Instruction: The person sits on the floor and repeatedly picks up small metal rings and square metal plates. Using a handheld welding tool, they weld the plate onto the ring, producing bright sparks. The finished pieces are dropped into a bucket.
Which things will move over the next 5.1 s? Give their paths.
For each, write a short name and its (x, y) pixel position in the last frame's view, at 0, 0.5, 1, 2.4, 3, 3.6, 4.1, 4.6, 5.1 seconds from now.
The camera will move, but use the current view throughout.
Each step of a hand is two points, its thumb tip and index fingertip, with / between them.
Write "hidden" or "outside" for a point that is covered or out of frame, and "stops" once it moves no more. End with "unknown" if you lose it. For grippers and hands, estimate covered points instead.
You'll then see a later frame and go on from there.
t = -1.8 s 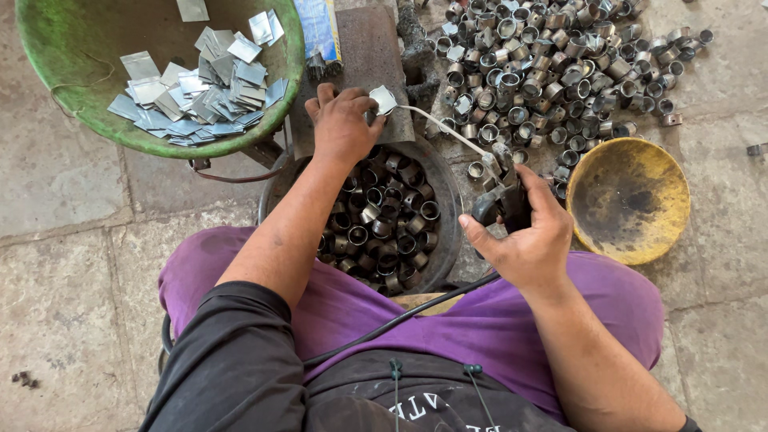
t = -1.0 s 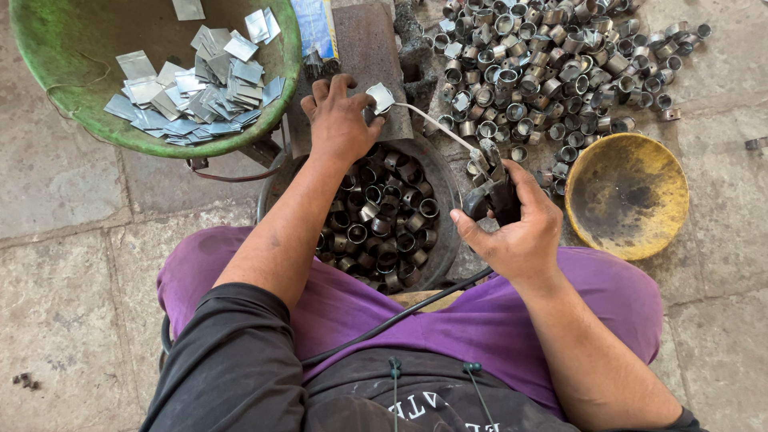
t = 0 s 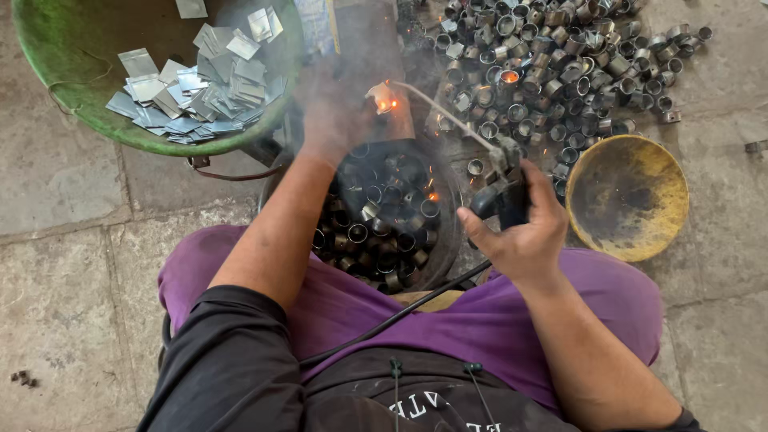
welding electrode holder with rod: (509, 186) (477, 193) (474, 190) (585, 184) (616, 187) (613, 184) (597, 181) (619, 188) (709, 149)
metal ring capped with square plate: (382, 98) (385, 97) (385, 97) (385, 103) (405, 174) hidden hidden hidden hidden
small metal ring: hidden hidden hidden hidden hidden hidden hidden (411, 167) (410, 136)
left hand: (375, 100)/(370, 71) (328, 59)/(315, 35) (330, 59)/(318, 33) (378, 123)/(394, 61) (402, 183)/(430, 141) (335, 221)/(341, 208) (354, 209)/(364, 196) (403, 179)/(403, 139) (397, 142)/(401, 120)
right hand: (464, 209)/(513, 160) (438, 219)/(481, 166) (437, 214)/(476, 163) (583, 174)/(591, 158) (648, 170)/(632, 157) (658, 164)/(626, 152) (629, 161)/(610, 152) (652, 161)/(642, 156) (668, 125)/outside

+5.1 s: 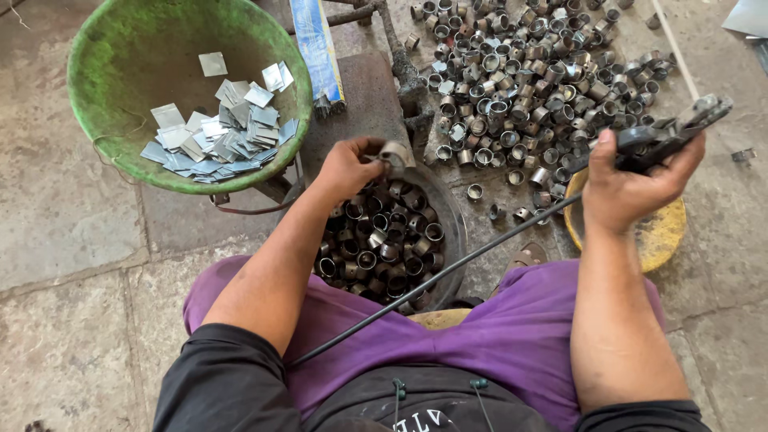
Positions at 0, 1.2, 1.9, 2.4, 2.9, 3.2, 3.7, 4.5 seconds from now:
welding electrode holder with rod: (648, 142) (516, 172) (512, 173) (503, 179) (487, 194) (480, 198) stops
small metal ring: (395, 157) (366, 148) stops
square metal plate: hidden hidden (309, 115) (369, 142) (367, 142) (368, 140) (371, 141) (364, 138)
left hand: (384, 164)/(386, 145) (259, 125)/(243, 112) (308, 135)/(291, 110) (367, 160)/(354, 137) (366, 160)/(352, 133) (366, 158)/(359, 145) (368, 156)/(358, 145) (335, 121)/(326, 99)
right hand: (609, 125)/(698, 106) (484, 182)/(520, 151) (485, 181)/(512, 154) (470, 188)/(502, 155) (459, 205)/(487, 167) (454, 211)/(476, 172) (452, 212)/(473, 174) (448, 211)/(470, 172)

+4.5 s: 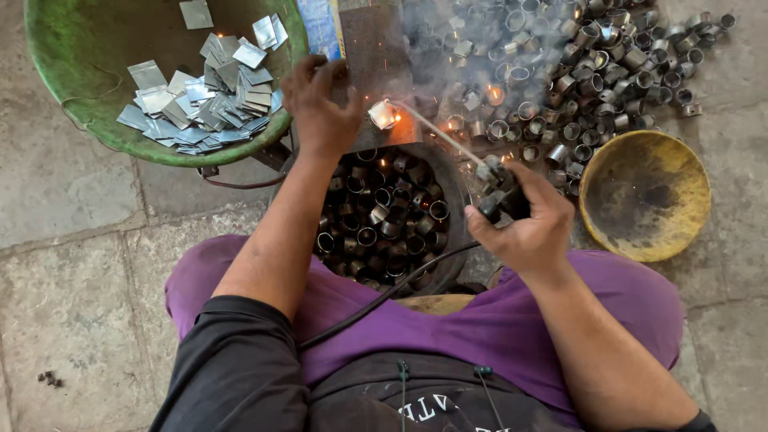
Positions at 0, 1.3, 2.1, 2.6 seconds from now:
welding electrode holder with rod: (504, 196) (523, 176) (604, 172) (627, 172)
small metal ring: (383, 121) hidden (377, 124) (390, 203)
left hand: (350, 94)/(341, 68) (330, 68)/(296, 30) (375, 132)/(377, 77) (404, 200)/(411, 156)
right hand: (472, 206)/(501, 164) (488, 184)/(514, 156) (631, 138)/(612, 146) (663, 142)/(645, 143)

